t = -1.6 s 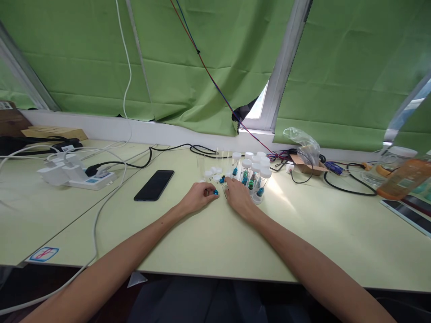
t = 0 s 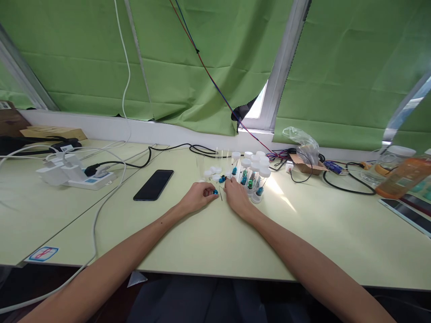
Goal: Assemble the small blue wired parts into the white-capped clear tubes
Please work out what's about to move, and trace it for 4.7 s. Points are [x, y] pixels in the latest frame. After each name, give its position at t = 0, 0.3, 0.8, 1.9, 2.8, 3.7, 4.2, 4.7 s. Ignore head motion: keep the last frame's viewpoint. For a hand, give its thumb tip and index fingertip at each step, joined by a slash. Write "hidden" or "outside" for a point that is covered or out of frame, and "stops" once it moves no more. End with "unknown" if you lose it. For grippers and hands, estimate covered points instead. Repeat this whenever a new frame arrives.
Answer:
small blue wired part: [215, 191] [215, 191] [210, 186] [211, 186] [212, 186] [212, 184] stops
left hand: [219, 195]/[216, 194] [219, 195]/[216, 195] [215, 188]/[211, 189] [215, 188]/[214, 186] [216, 189]/[217, 183] [218, 186]/[217, 183] stops
right hand: [227, 188]/[226, 188] [227, 186]/[226, 186] [225, 180]/[224, 183] [224, 177]/[221, 180] [228, 181]/[221, 178] [230, 183]/[222, 171] [223, 189]/[214, 178] [222, 190]/[214, 179]

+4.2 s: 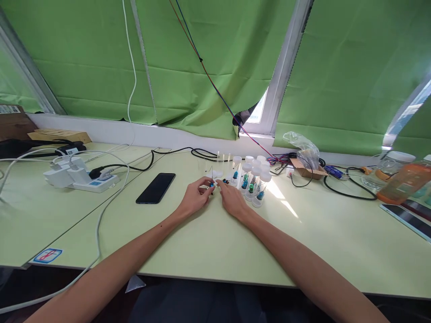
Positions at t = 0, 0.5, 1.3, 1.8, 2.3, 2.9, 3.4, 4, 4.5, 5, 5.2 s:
small blue wired part: [212, 185] [213, 186] [212, 185] [214, 187] [216, 188] [219, 193] [218, 190] [215, 190] [210, 182] [208, 180] [206, 179]
left hand: [217, 186]/[215, 185] [218, 187]/[215, 185] [217, 188]/[215, 186] [218, 190]/[217, 187] [221, 191]/[219, 190] [222, 196]/[224, 192] [222, 194]/[222, 192] [223, 193]/[217, 191] [216, 185]/[212, 183] [214, 183]/[210, 181] [211, 181]/[209, 180]
right hand: [225, 193]/[215, 181] [223, 194]/[216, 182] [223, 195]/[217, 187] [223, 195]/[217, 190] [222, 186]/[219, 183] [222, 187]/[218, 184] [222, 187]/[219, 182] [227, 179]/[227, 185] [236, 171]/[235, 182] [227, 167]/[228, 180] [230, 164]/[231, 174]

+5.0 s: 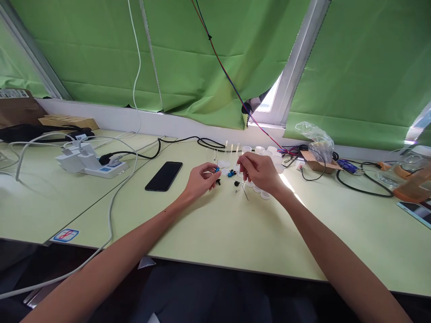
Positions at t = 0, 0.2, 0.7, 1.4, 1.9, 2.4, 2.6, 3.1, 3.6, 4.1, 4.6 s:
small blue wired part: [218, 169] [216, 167] [210, 162] [213, 165] [213, 165] [218, 171] [219, 173] [219, 175] stops
small black plastic part: [236, 183] [236, 183] [236, 183] [233, 184] [226, 183] stops
left hand: [223, 172]/[219, 170] [221, 170]/[218, 169] [216, 166]/[213, 165] [217, 169]/[215, 167] [217, 169]/[215, 167] [222, 174]/[220, 172] [224, 177]/[222, 174] [224, 178]/[223, 176] [226, 180]/[225, 178] stops
right hand: [240, 155]/[240, 169] [243, 152]/[243, 163] [244, 170]/[236, 173] [241, 187]/[228, 182] [237, 173]/[231, 175] [248, 152]/[243, 155] [253, 158]/[251, 154] [261, 164]/[254, 154] [261, 165]/[255, 154] [264, 167]/[274, 161] [281, 172]/[285, 167]

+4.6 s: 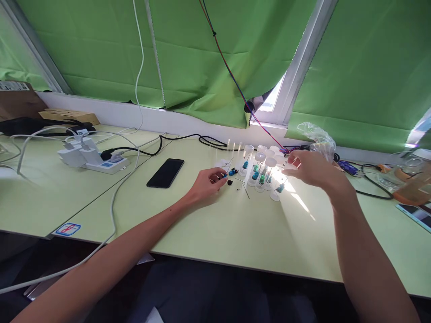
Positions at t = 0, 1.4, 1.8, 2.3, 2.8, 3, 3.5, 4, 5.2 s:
small blue wired part: [224, 175] [226, 175] [226, 175] [227, 177] [226, 179] [228, 184] [236, 205] [232, 199] [210, 163]
white-capped clear tube with green part: [264, 176] [272, 180] stops
white-capped clear tube with blue part: [257, 170] [257, 170] [257, 170] [251, 169] [254, 166] [257, 165] [269, 176] [269, 183] [273, 183]
left hand: [230, 179]/[228, 177] [231, 179]/[229, 177] [231, 179]/[229, 177] [231, 179]/[230, 178] [230, 181]/[229, 180] [231, 186]/[232, 186] [237, 209]/[241, 207] [234, 200]/[237, 200] [213, 166]/[213, 163]
right hand: [284, 171]/[289, 166] [277, 170]/[274, 166] [258, 162]/[256, 153] [252, 157]/[250, 154] [256, 152]/[255, 150] [259, 150]/[260, 148] [270, 162]/[271, 160] [273, 174]/[272, 172] [227, 175]/[222, 171]

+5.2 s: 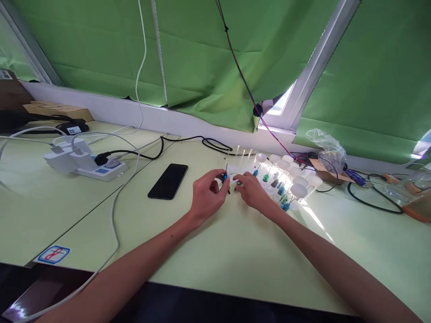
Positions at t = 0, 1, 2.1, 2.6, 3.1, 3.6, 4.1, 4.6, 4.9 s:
small blue wired part: [224, 177] [219, 170] [242, 197] [244, 198] [242, 197] [241, 197] [243, 198] stops
left hand: [228, 180]/[227, 176] [223, 174]/[221, 170] [244, 200]/[244, 199] [247, 201]/[246, 202] [245, 201]/[244, 201] [245, 201]/[244, 201] [251, 201]/[244, 199] stops
right hand: [238, 186]/[232, 181] [228, 183]/[227, 186] [247, 192]/[248, 198] [247, 191]/[249, 197] [255, 184]/[257, 191] [255, 184]/[258, 192] [245, 192]/[247, 197] stops

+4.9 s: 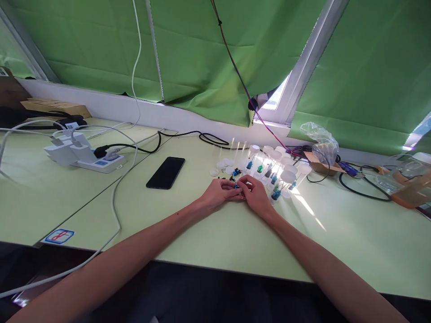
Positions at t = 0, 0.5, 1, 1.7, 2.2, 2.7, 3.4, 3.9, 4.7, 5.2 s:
small blue wired part: [237, 186] [235, 184] [228, 178] [225, 172] [223, 164] [229, 174] [236, 185] stops
left hand: [244, 190]/[239, 188] [243, 188]/[236, 185] [235, 182]/[229, 180] [231, 177]/[227, 175] [229, 169]/[226, 165] [235, 179]/[231, 176] [245, 189]/[241, 188] [245, 189]/[241, 188] [243, 189]/[240, 188] [245, 190]/[238, 188]
right hand: [238, 182]/[238, 187] [239, 179]/[240, 184] [246, 178]/[244, 181] [247, 179]/[243, 179] [228, 190]/[227, 193] [236, 183]/[236, 186] [239, 181]/[238, 184] stops

